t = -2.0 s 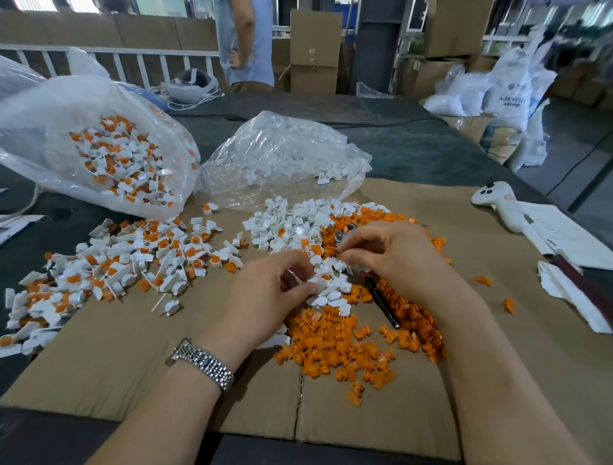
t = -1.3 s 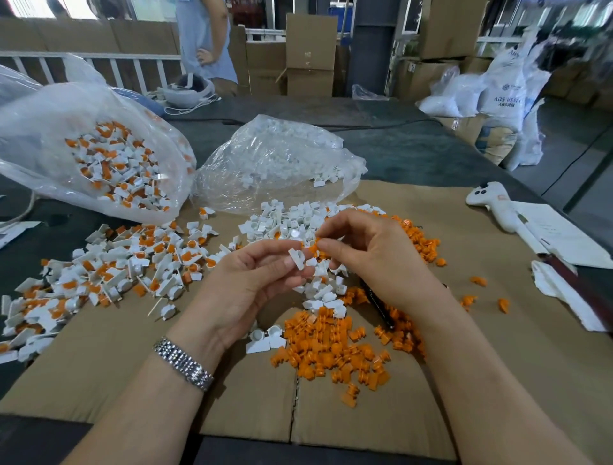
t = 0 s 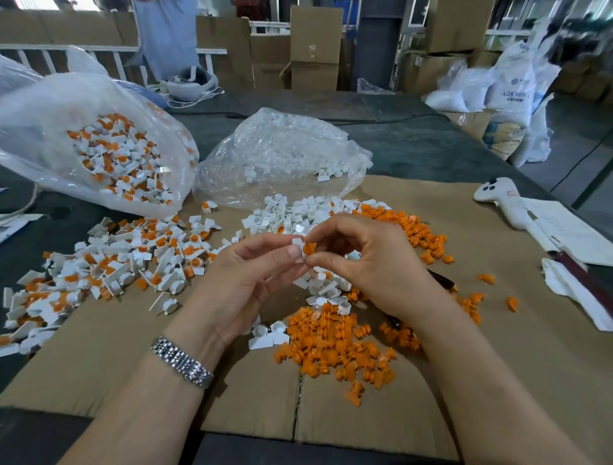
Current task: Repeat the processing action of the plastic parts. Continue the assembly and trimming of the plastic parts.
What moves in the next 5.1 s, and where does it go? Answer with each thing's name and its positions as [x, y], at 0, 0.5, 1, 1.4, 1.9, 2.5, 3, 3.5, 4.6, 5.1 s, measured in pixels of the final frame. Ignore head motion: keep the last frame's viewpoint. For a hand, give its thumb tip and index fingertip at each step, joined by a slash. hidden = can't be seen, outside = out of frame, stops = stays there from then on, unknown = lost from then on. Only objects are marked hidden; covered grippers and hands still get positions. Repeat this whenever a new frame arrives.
pliers with taped handle: [436, 278] [436, 278] [365, 261] [374, 229] [325, 252] [310, 260] [352, 236] [373, 241] [447, 247] [447, 247]
white plastic part: [298, 248] [297, 248] [298, 255] [286, 237] [275, 227] [275, 234] [273, 236] hidden hidden hidden
orange plastic part: [309, 248] [307, 250] [302, 247] [295, 237] [279, 224] [278, 231] [276, 228] hidden hidden hidden
white plastic part: hidden hidden hidden hidden hidden hidden hidden hidden [311, 246] [323, 235]
left hand: [299, 252]/[301, 242] [297, 254]/[296, 254] [298, 248]/[292, 248] [292, 240]/[291, 244] [275, 228]/[276, 231] [278, 241]/[278, 245] [261, 231]/[273, 241] [228, 236]/[225, 228] [308, 244]/[313, 237] [318, 235]/[330, 229]
right hand: [309, 259]/[309, 241] [305, 259]/[308, 242] [347, 272]/[383, 254] [371, 235]/[383, 252] [309, 259]/[333, 282] [296, 269]/[320, 290] [331, 245]/[359, 264] [352, 249]/[387, 236] [341, 236]/[339, 234] [338, 225]/[334, 223]

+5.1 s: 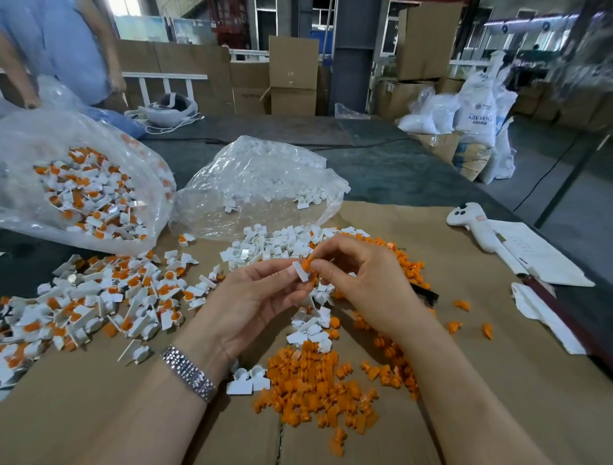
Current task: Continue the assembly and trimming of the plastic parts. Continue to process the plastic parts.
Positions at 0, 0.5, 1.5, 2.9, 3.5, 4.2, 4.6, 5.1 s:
pliers with taped handle: [420, 291] [420, 291] [420, 291] [330, 269] [309, 282] [308, 280] [351, 258] [352, 269]
white plastic part: [301, 271] [305, 272] [295, 270] [275, 258] [272, 258] [261, 249] [272, 255] hidden
orange plastic part: [307, 264] [308, 263] [305, 271] [278, 252] [276, 251] [269, 244] hidden hidden
left hand: [295, 273]/[307, 265] [298, 269]/[305, 259] [299, 279]/[296, 277] [278, 255]/[277, 254] [273, 257]/[270, 258] [260, 248]/[265, 253] [271, 252]/[274, 252] [218, 259]/[214, 263]
right hand: [314, 263]/[311, 260] [308, 265]/[308, 261] [306, 280]/[301, 265] [329, 278]/[321, 293] [301, 287]/[312, 314] [310, 264]/[311, 302] [342, 261]/[361, 250] [339, 272]/[358, 257]

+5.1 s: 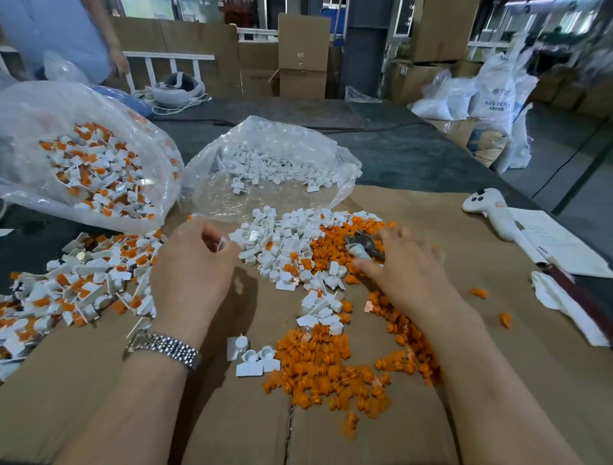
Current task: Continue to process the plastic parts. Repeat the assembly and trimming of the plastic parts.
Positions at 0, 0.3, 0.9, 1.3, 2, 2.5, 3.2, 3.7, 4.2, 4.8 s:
pliers with taped handle: [369, 251] [430, 281] [430, 281] [430, 281] [430, 281] [430, 281] [430, 281] [430, 281] [370, 258] [327, 264]
white plastic part: hidden hidden [290, 256] [300, 248] [307, 255] [302, 254] [299, 250] [301, 257] [292, 252] [282, 237]
orange plastic part: hidden hidden [332, 234] [317, 244] [314, 247] [311, 249] [308, 251] [309, 254] [298, 246] [284, 232]
left hand: [227, 239]/[223, 242] [266, 259]/[265, 254] [291, 257]/[291, 254] [293, 253]/[308, 244] [302, 254]/[311, 243] [294, 254]/[304, 242] [302, 253]/[300, 252] [303, 260]/[302, 256] [296, 250]/[294, 245] [283, 234]/[280, 232]
right hand: [352, 255]/[371, 241] [343, 270]/[344, 266] [339, 237]/[335, 233] [325, 244]/[321, 240] [314, 248]/[316, 243] [315, 253]/[309, 240] [307, 265]/[308, 233] [309, 260]/[309, 243] [366, 271]/[387, 266] [329, 269]/[323, 291]

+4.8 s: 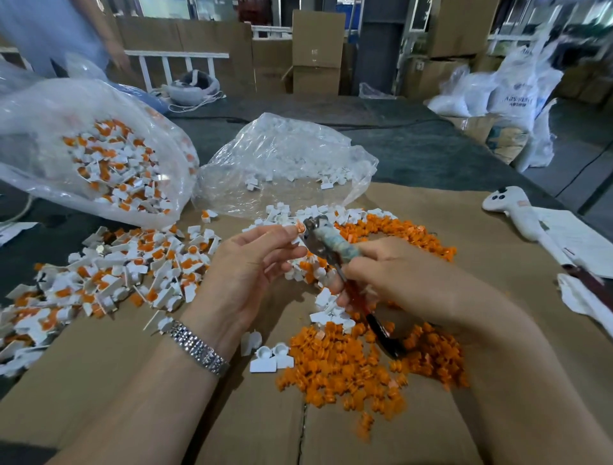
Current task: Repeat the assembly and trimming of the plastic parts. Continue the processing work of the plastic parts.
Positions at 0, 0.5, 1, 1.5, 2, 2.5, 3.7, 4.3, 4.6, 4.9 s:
pliers with taped handle: [343, 261] [336, 261] [335, 261] [390, 235] [386, 248] [461, 281] stops
white plastic part: hidden hidden hidden hidden hidden hidden [302, 266] [318, 248] [323, 257] [317, 243]
orange plastic part: hidden hidden hidden hidden hidden hidden [356, 247] [336, 242] [329, 251] [327, 242]
left hand: [298, 230]/[295, 228] [296, 231]/[291, 230] [292, 228]/[292, 227] [293, 223]/[293, 224] [239, 232]/[240, 232] [299, 269]/[304, 253] [301, 270]/[306, 260] [313, 268]/[318, 250] [321, 261]/[320, 250] [315, 251]/[316, 241]
right hand: [345, 266]/[339, 288] [318, 263]/[329, 291] [315, 260]/[322, 286] [372, 241]/[387, 239] [370, 247]/[387, 236] [358, 263]/[356, 259] [358, 249]/[355, 243] [343, 243]/[340, 238] [334, 250]/[333, 246] [328, 248]/[324, 234]

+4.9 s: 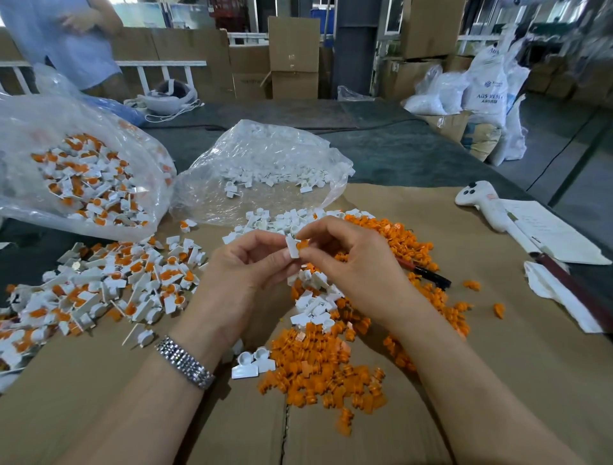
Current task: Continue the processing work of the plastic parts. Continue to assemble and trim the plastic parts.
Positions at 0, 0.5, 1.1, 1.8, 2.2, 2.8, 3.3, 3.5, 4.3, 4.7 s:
pliers with taped handle: [412, 267] [412, 267] [412, 267] [365, 253] [362, 226] [297, 264] [285, 264] [289, 268] [356, 248] [357, 250]
white plastic part: [292, 246] [293, 247] [293, 254] [281, 253] [271, 241] [267, 239] [268, 241] [267, 239] hidden hidden
orange plastic part: [302, 245] [301, 245] [302, 254] [286, 247] [275, 235] [271, 234] [271, 236] [271, 233] hidden hidden
left hand: [291, 255]/[291, 244] [289, 248]/[290, 247] [296, 260]/[295, 255] [286, 250]/[281, 245] [271, 236]/[270, 233] [267, 236]/[264, 233] [270, 245]/[264, 243] [268, 236]/[264, 236] [213, 238]/[212, 234] [266, 265]/[264, 267]
right hand: [303, 251]/[298, 237] [301, 252]/[301, 234] [303, 259]/[300, 241] [362, 265]/[386, 262] [356, 244]/[347, 238] [293, 271]/[298, 293] [283, 271]/[302, 293] [288, 262]/[299, 302] [343, 260]/[369, 239] [341, 252]/[362, 237]

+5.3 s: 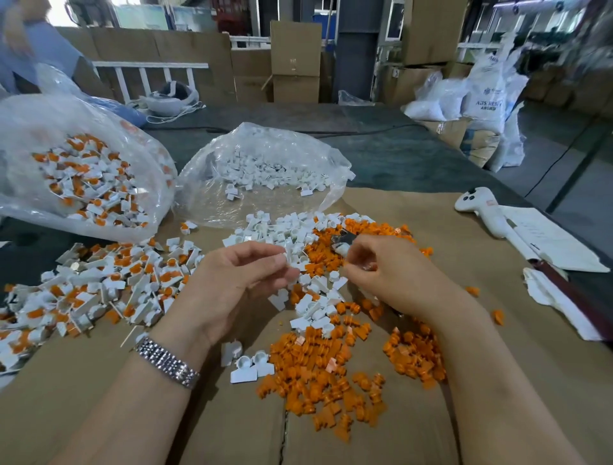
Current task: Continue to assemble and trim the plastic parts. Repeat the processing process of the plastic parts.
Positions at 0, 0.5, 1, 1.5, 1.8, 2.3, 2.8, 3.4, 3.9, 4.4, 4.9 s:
pliers with taped handle: [347, 244] [347, 244] [347, 244] [347, 244] [347, 244] [347, 244] [358, 249] [375, 224] [317, 258] [303, 260] [309, 275]
white plastic part: [289, 261] [300, 259] [299, 258] [292, 252] [293, 249] [292, 252] [291, 260] [273, 243] [265, 235] stops
orange plastic part: hidden [310, 250] [306, 252] [303, 254] [304, 249] [300, 257] [295, 254] [278, 239] [269, 230] stops
left hand: [281, 265]/[286, 256] [293, 268]/[299, 255] [304, 272]/[301, 257] [291, 268]/[296, 249] [295, 258]/[297, 244] [297, 262]/[291, 255] [296, 257]/[288, 257] [278, 241]/[275, 241] [266, 232]/[264, 233] [269, 238]/[263, 242] [264, 235]/[265, 241]
right hand: [340, 266]/[343, 265] [319, 247]/[310, 240] [310, 256]/[305, 251] [310, 260]/[303, 242] [308, 257]/[305, 238] [300, 267]/[303, 245] [332, 253]/[346, 231] [368, 236]/[379, 246] [307, 268]/[310, 288] [281, 267]/[296, 289] [295, 256]/[301, 302]

